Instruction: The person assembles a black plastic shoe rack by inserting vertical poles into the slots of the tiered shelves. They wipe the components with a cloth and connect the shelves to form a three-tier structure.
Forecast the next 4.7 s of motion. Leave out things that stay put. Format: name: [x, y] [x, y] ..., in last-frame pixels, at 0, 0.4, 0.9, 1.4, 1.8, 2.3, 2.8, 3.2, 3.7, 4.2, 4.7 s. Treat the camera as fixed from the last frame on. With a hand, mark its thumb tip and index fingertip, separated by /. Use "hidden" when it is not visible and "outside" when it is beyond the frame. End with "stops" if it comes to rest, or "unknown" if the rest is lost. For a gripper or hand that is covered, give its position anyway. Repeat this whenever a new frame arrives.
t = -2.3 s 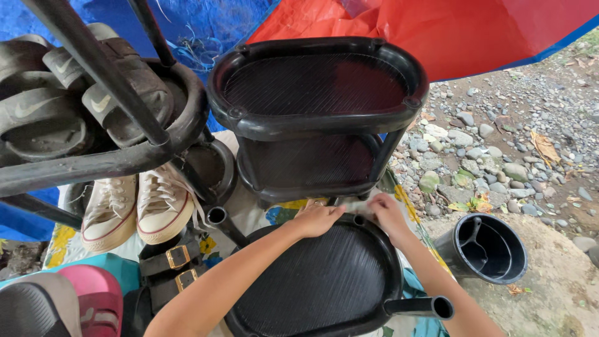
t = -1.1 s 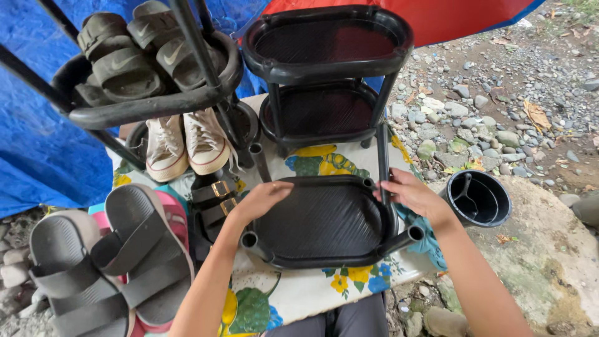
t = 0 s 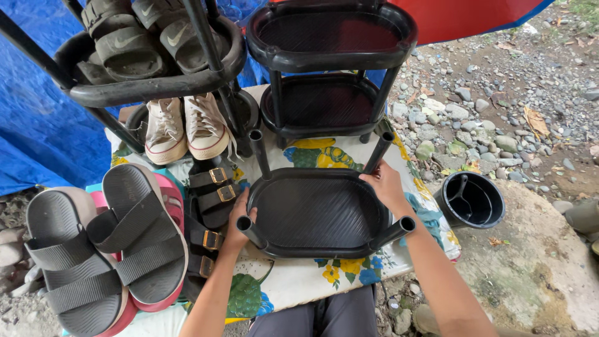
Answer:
two-tier black plastic rack section: [328, 71] [328, 71] [328, 71] [317, 77] [319, 83] [321, 80] [323, 82] [326, 77] [333, 74] stops
short black plastic foot tube: [365, 138] [365, 138] [365, 138] [365, 138] [375, 139] [373, 142] [391, 156] [399, 152] [396, 172] [312, 216] [312, 216]
left hand: [254, 207]/[246, 187] [240, 182]/[242, 172] [356, 147]/[348, 124] [328, 132]/[324, 138] [327, 131]/[327, 134] [327, 130]/[327, 132] [330, 133]/[330, 134] [326, 131]/[323, 134] [385, 183]/[381, 157] [341, 233]/[339, 208] [349, 242]/[365, 233]
right hand: [363, 177]/[369, 167] [374, 179]/[384, 155] [392, 162]/[393, 146] [369, 155]/[374, 141] [365, 144]/[365, 136] [362, 146]/[367, 140] [381, 160]/[383, 157] [390, 154]/[391, 149] [393, 178]/[392, 167] [345, 210]/[339, 205] [333, 199]/[334, 195]

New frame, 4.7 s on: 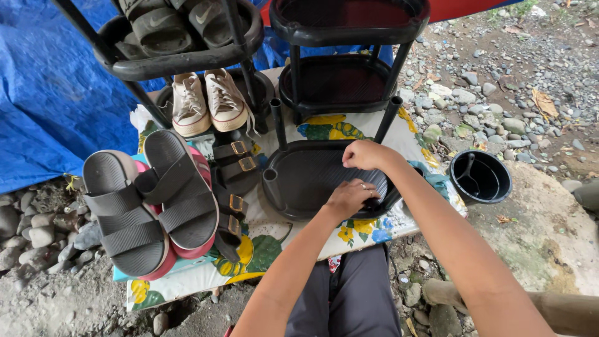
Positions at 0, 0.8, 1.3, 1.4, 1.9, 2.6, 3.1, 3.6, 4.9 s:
black oval shelf tray with upright poles: [326, 179] [326, 179] [326, 179] [326, 179] [326, 179] [326, 179] [334, 175] [335, 150] [337, 126]
two-tier black plastic rack section: [343, 51] [343, 51] [339, 56] [340, 57] [350, 52] outside outside outside [415, 42]
long black plastic pole: [387, 120] [387, 120] [387, 120] [387, 120] [387, 120] [387, 120] [386, 121] [384, 104] [381, 53]
short black plastic foot tube: [328, 176] [328, 176] [328, 176] [328, 176] [328, 176] [328, 176] [331, 172] [335, 149] hidden
left hand: [360, 204]/[375, 195] [319, 119]/[300, 110] [309, 106]/[283, 105] [308, 107]/[286, 112] [312, 101]/[291, 100] [353, 72]/[331, 62] [325, 222]/[326, 198] [323, 187]/[329, 172] [311, 145]/[306, 120]
right hand: [346, 165]/[346, 162] [405, 92]/[405, 97] [377, 106]/[378, 105] [375, 103]/[377, 100] [383, 105]/[387, 102] [460, 77]/[459, 79] [476, 86]/[476, 91] [469, 75]/[467, 80] [452, 126]/[450, 123]

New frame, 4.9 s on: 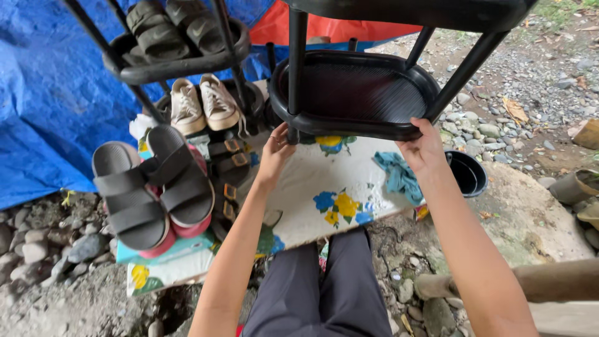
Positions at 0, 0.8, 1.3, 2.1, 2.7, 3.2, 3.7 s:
two-tier black plastic rack section: [374, 51] [341, 137] [328, 150] [319, 158] stops
left hand: [293, 144]/[288, 124] [248, 185]/[238, 164] [258, 194]/[276, 207] [269, 192]/[263, 213] [267, 162]/[258, 172] [246, 188]/[252, 181] [255, 190]/[259, 181]
right hand: [414, 121]/[413, 119] [390, 193]/[391, 194] [385, 191]/[386, 194] [393, 185]/[386, 190] [388, 169]/[380, 173] [332, 213]/[330, 202] [263, 203]/[255, 209]

